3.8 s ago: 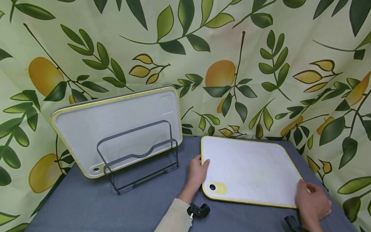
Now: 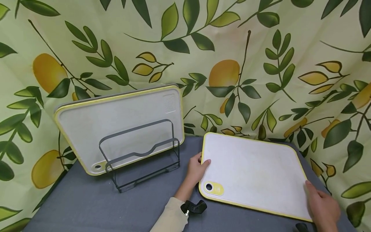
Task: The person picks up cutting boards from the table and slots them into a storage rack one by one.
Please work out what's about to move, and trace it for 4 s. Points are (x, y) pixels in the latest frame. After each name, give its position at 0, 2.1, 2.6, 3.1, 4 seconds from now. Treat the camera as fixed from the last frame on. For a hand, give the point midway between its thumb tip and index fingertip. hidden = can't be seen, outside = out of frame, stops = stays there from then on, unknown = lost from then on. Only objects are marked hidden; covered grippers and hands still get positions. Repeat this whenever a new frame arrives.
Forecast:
white cutting board with yellow rim: (254, 174) (250, 164) (247, 156) (239, 141) (211, 128)
left hand: (211, 158) (198, 149) (192, 144) (180, 134) (152, 124)
right hand: (319, 190) (318, 182) (317, 168) unknown

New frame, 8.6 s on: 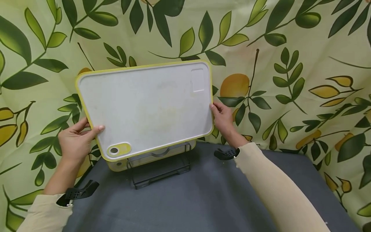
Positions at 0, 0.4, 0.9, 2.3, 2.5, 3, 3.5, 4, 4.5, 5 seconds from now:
white cutting board with yellow rim: (148, 110) (150, 114) (150, 118) (152, 129) (153, 131) (153, 133) (153, 135) stops
left hand: (96, 120) (99, 124) (100, 127) (101, 141) (102, 143) (101, 146) (102, 148) (103, 152) stops
right hand: (212, 102) (211, 106) (210, 110) (210, 122) (210, 123) (210, 125) (210, 127) (210, 130) (211, 134) (215, 172)

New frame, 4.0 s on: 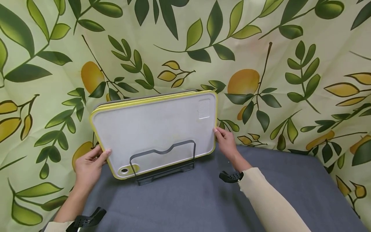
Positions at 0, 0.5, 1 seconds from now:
right hand: (215, 128) (216, 132) (220, 171)

